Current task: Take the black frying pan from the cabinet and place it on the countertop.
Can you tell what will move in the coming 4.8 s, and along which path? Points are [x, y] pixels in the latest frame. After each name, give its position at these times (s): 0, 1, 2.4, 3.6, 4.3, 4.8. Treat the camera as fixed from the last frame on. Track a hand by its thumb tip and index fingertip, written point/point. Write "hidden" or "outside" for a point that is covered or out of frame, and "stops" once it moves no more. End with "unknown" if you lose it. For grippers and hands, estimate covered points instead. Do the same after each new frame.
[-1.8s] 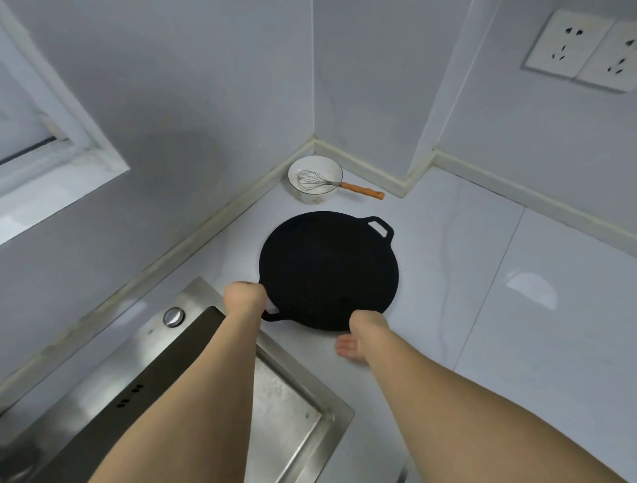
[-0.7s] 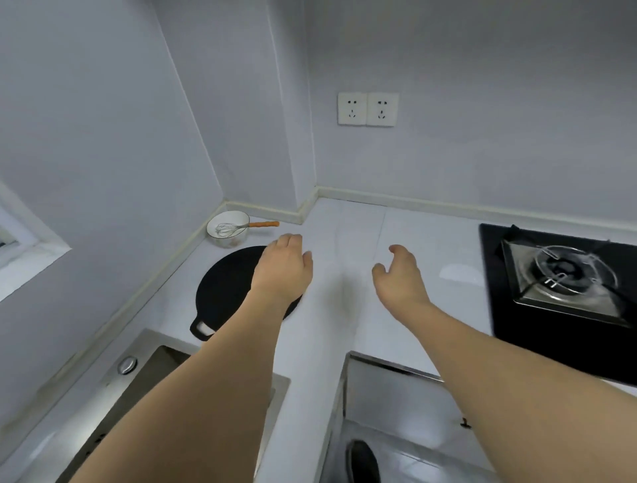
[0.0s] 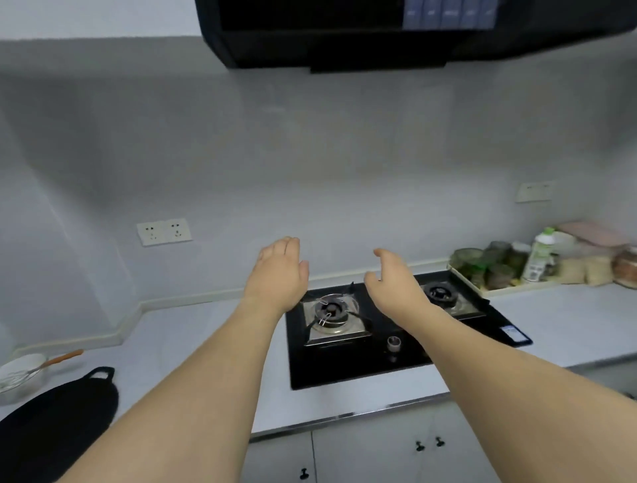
left hand: [301, 259]/[294, 239] outside outside outside outside outside
right hand: [370, 270]/[375, 247] outside outside outside outside outside

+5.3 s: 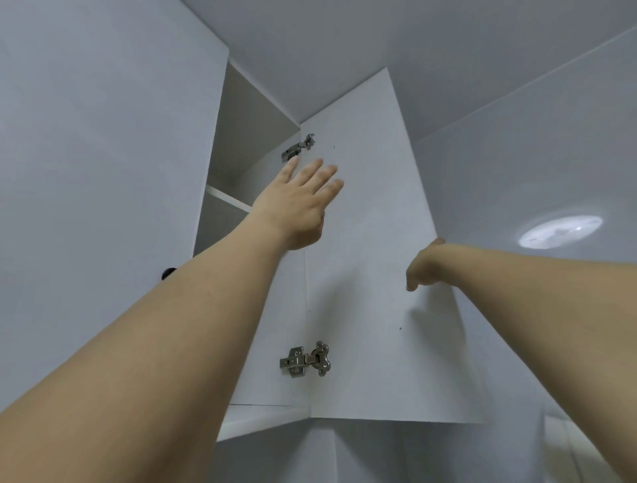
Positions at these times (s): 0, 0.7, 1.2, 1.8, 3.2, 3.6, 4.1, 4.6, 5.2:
white right-hinged cabinet door: [376, 259] [369, 238] [371, 252] [328, 235] [240, 273] [273, 330] stops
left hand: [322, 202]/[340, 170] [413, 232]/[448, 222] [408, 215]/[431, 216] [350, 220]/[344, 200] [214, 272]/[225, 244] [207, 244]/[219, 226] [196, 274]/[202, 219] [115, 439]/[139, 319] outside
right hand: [416, 282]/[437, 253] [442, 302]/[440, 286] [427, 268]/[444, 306] [327, 277]/[340, 304] [219, 379]/[263, 328] [250, 359]/[283, 300] [302, 395]/[305, 301] outside/[305, 361] outside

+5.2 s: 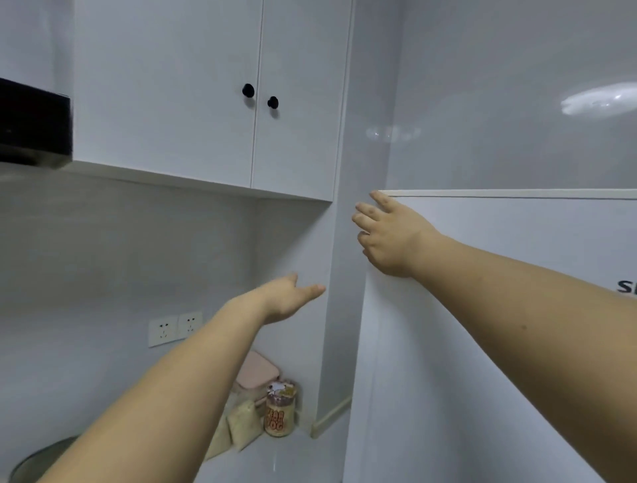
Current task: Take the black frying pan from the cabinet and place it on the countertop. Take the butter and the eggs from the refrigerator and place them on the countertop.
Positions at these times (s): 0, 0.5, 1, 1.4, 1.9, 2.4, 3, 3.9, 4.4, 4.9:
white refrigerator door: [498, 354] [488, 342] [483, 347] [475, 349] [466, 362] [469, 417] outside hidden hidden hidden
left hand: [323, 282]/[294, 271] [373, 348]/[369, 342] [369, 368]/[374, 350] [375, 367]/[377, 353] [355, 392]/[355, 378] outside/[284, 481] unknown
right hand: [365, 244]/[357, 226] [366, 273]/[361, 256] [376, 307]/[361, 285] [374, 309]/[359, 283] [348, 322]/[333, 292] [310, 388]/[318, 351] unknown

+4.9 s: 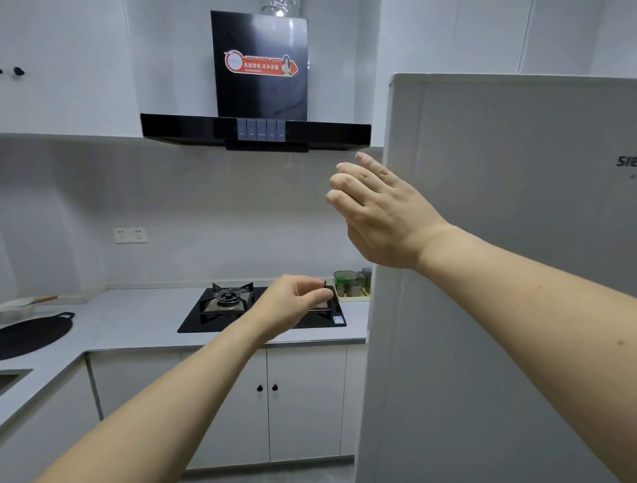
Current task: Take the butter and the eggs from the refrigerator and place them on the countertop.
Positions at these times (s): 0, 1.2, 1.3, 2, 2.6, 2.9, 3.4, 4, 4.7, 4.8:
left hand: [331, 291]/[330, 285] [257, 246]/[255, 232] [268, 243]/[267, 230] [361, 248]/[364, 239] [432, 266]/[442, 258] [466, 294]/[482, 287] [506, 332]/[529, 331] [529, 385]/[550, 400] [513, 436]/[530, 446] [518, 439]/[528, 440]
right hand: [359, 214]/[343, 197] [292, 235]/[299, 221] [302, 235]/[310, 222] [391, 254]/[401, 244] [453, 279]/[470, 272] [482, 305]/[504, 299] [507, 349]/[534, 358] [496, 406]/[517, 419] [484, 438]/[488, 455] [485, 439]/[490, 456]

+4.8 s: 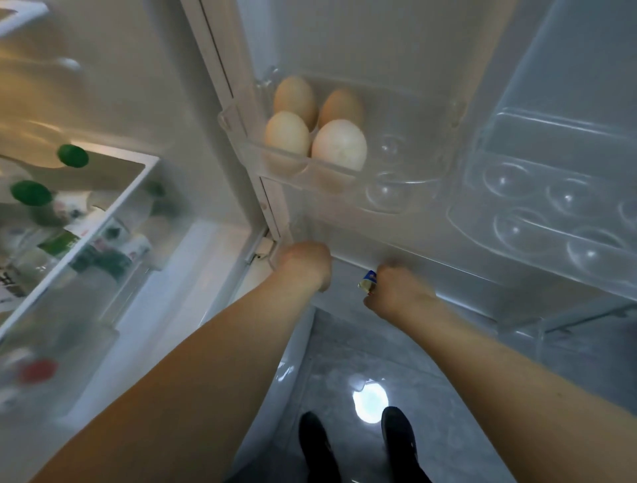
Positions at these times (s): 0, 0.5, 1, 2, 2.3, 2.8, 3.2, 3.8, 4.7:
small blue and gold butter pack: hidden hidden [213, 320] outside hidden hidden hidden hidden hidden
small blue and gold butter pack: [368, 282] [369, 279] [294, 294] hidden hidden hidden hidden hidden hidden
left hand: [320, 282]/[315, 273] [325, 266]/[319, 260] [222, 327]/[203, 305] outside unknown
right hand: [374, 293]/[379, 283] [368, 285]/[381, 287] [296, 298]/[294, 288] outside unknown

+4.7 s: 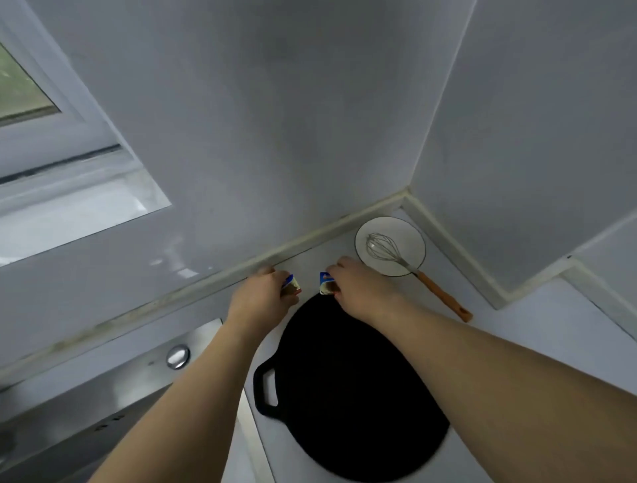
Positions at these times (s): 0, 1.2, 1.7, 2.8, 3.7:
small blue and gold butter pack: [291, 286] [291, 276] [299, 320] hidden hidden
small blue and gold butter pack: [327, 283] [316, 268] [336, 309] hidden hidden
left hand: [297, 294]/[288, 281] [297, 281]/[284, 260] [416, 375]/[409, 324] unknown
right hand: [339, 292]/[331, 274] [325, 294]/[325, 267] [461, 428]/[468, 367] unknown

